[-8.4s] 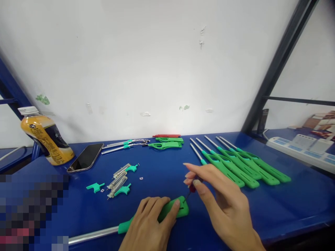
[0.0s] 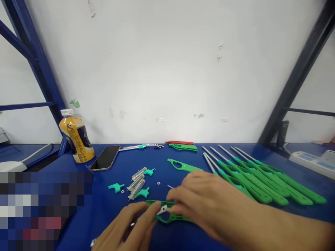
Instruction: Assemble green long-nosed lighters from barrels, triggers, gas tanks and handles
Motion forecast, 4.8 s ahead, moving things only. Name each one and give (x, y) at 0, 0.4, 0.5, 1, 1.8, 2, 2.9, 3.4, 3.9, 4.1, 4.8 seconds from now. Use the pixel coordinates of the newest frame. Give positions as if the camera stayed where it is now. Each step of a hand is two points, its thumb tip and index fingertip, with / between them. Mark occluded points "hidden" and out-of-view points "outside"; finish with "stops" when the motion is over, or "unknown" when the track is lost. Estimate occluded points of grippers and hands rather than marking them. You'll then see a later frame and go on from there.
small screwdriver with red and clear blue handle: (172, 187) (193, 193) (194, 185) (197, 175) stops
open green handle half: (172, 213) (177, 212) (177, 212) (187, 219) stops
metal barrel with teal collar and wires: hidden (129, 202) (129, 202) (138, 209) (154, 216) (153, 217) (152, 217) (153, 216) (133, 219) stops
teal trigger: (142, 193) (142, 193) (142, 193) (142, 193) (142, 193) (142, 193) (142, 193) (142, 193) (142, 193) (142, 193) (150, 195)
right hand: (171, 207)/(172, 204) (189, 184)/(191, 187) (188, 180)/(190, 183) (200, 222)/(191, 208) (198, 213)/(191, 214) (198, 214)/(191, 214) (195, 216)/(189, 214) (197, 213)/(193, 212) (194, 217)/(195, 218) (195, 217)/(197, 220) (197, 212)/(195, 216)

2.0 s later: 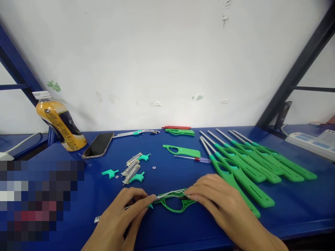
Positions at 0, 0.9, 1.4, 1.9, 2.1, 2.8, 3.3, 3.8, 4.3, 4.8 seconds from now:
metal barrel with teal collar and wires: (146, 202) (145, 201) (146, 201) (123, 206) stops
teal trigger: (137, 178) (137, 178) (137, 178) (137, 178) (137, 178) (143, 180) (175, 199) (178, 202) (180, 206) (181, 203)
left hand: (145, 207)/(157, 194) (142, 206)/(159, 201) (146, 204)/(161, 196) (137, 193)/(142, 182) (125, 179)/(128, 176) (140, 178)/(137, 179) (157, 201)/(173, 194) (161, 202)/(174, 195) (166, 201)/(180, 201) (163, 201)/(179, 199)
right hand: (192, 195)/(185, 196) (189, 197)/(183, 196) (191, 195)/(187, 194) (189, 197)/(189, 199) (189, 198)/(191, 201) (191, 193)/(189, 197) (192, 194)/(190, 197) (191, 198)/(190, 200) (189, 204)/(191, 206) (191, 203)/(190, 201)

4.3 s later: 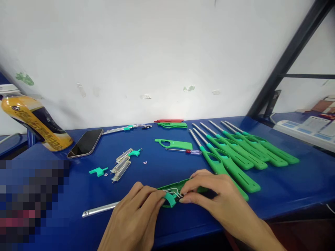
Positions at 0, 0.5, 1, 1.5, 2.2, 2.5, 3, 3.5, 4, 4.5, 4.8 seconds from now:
metal barrel with teal collar and wires: (106, 207) (106, 207) (106, 207) (106, 207) (106, 207) (106, 207) (106, 207) (106, 207) (138, 193) (133, 197) (132, 200)
teal trigger: (170, 199) (171, 196) (170, 189) (171, 193) (171, 192) (172, 193) (172, 194) (172, 195) (168, 196) stops
left hand: (155, 196)/(169, 195) (152, 196)/(168, 193) (150, 193)/(165, 185) (152, 195)/(168, 188) (150, 193)/(168, 188) (150, 192)/(168, 188) (150, 193)/(169, 189) (160, 201)/(171, 191) (139, 196)/(146, 188) (133, 204)/(149, 188) (125, 209)/(149, 192)
right hand: (179, 197)/(180, 199) (180, 196)/(179, 195) (185, 189)/(177, 189) (183, 191)/(179, 191) (183, 191)/(182, 194) (183, 192)/(182, 195) (183, 193)/(182, 198) (182, 196)/(182, 201) stops

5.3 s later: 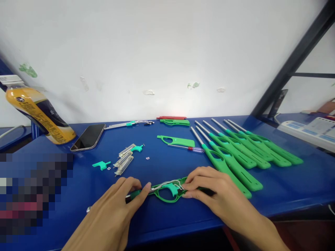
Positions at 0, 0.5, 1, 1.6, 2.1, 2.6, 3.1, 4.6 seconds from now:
metal barrel with teal collar and wires: (135, 194) (134, 194) (137, 194) (137, 194) (137, 193) (137, 194) (108, 201) (109, 201)
left hand: (124, 199)/(151, 185) (142, 201)/(152, 187) (145, 192)/(167, 186) (148, 191)/(165, 190) (147, 191)/(166, 188) (148, 192)/(167, 185) (157, 187)/(167, 178) (156, 179)/(159, 187)
right hand: (183, 192)/(184, 196) (184, 195)/(183, 197) (182, 200)/(171, 183) (182, 199)/(167, 183) (182, 200)/(166, 185) (181, 198)/(170, 188) (181, 199)/(176, 194) (182, 200)/(173, 192)

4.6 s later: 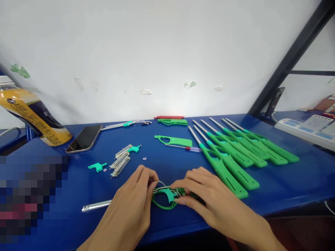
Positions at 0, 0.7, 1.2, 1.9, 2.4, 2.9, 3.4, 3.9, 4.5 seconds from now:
metal barrel with teal collar and wires: (103, 204) (103, 206) (101, 206) (109, 208) stops
clear gas tank: (120, 166) (120, 166) (120, 166) (122, 167) (181, 185) (191, 177) (193, 174) (198, 172) (201, 168)
tiny metal clip: (144, 158) (144, 158) (144, 158) (144, 158) (144, 158) (144, 158) (151, 157) (161, 157) (184, 158)
left hand: (153, 180)/(155, 188) (156, 185)/(162, 189) (156, 186)/(164, 185) (117, 169)/(117, 164) (168, 183)/(173, 171) (145, 160)/(142, 153) (143, 159)/(143, 165) (158, 158)/(163, 157) (175, 163)/(183, 162)
right hand: (178, 201)/(170, 193) (178, 201)/(171, 194) (179, 197)/(176, 193) (184, 191)/(178, 192) (187, 187)/(179, 180) (194, 178)/(187, 173) (196, 176)/(186, 164) (197, 175)/(189, 171) (200, 176)/(190, 160)

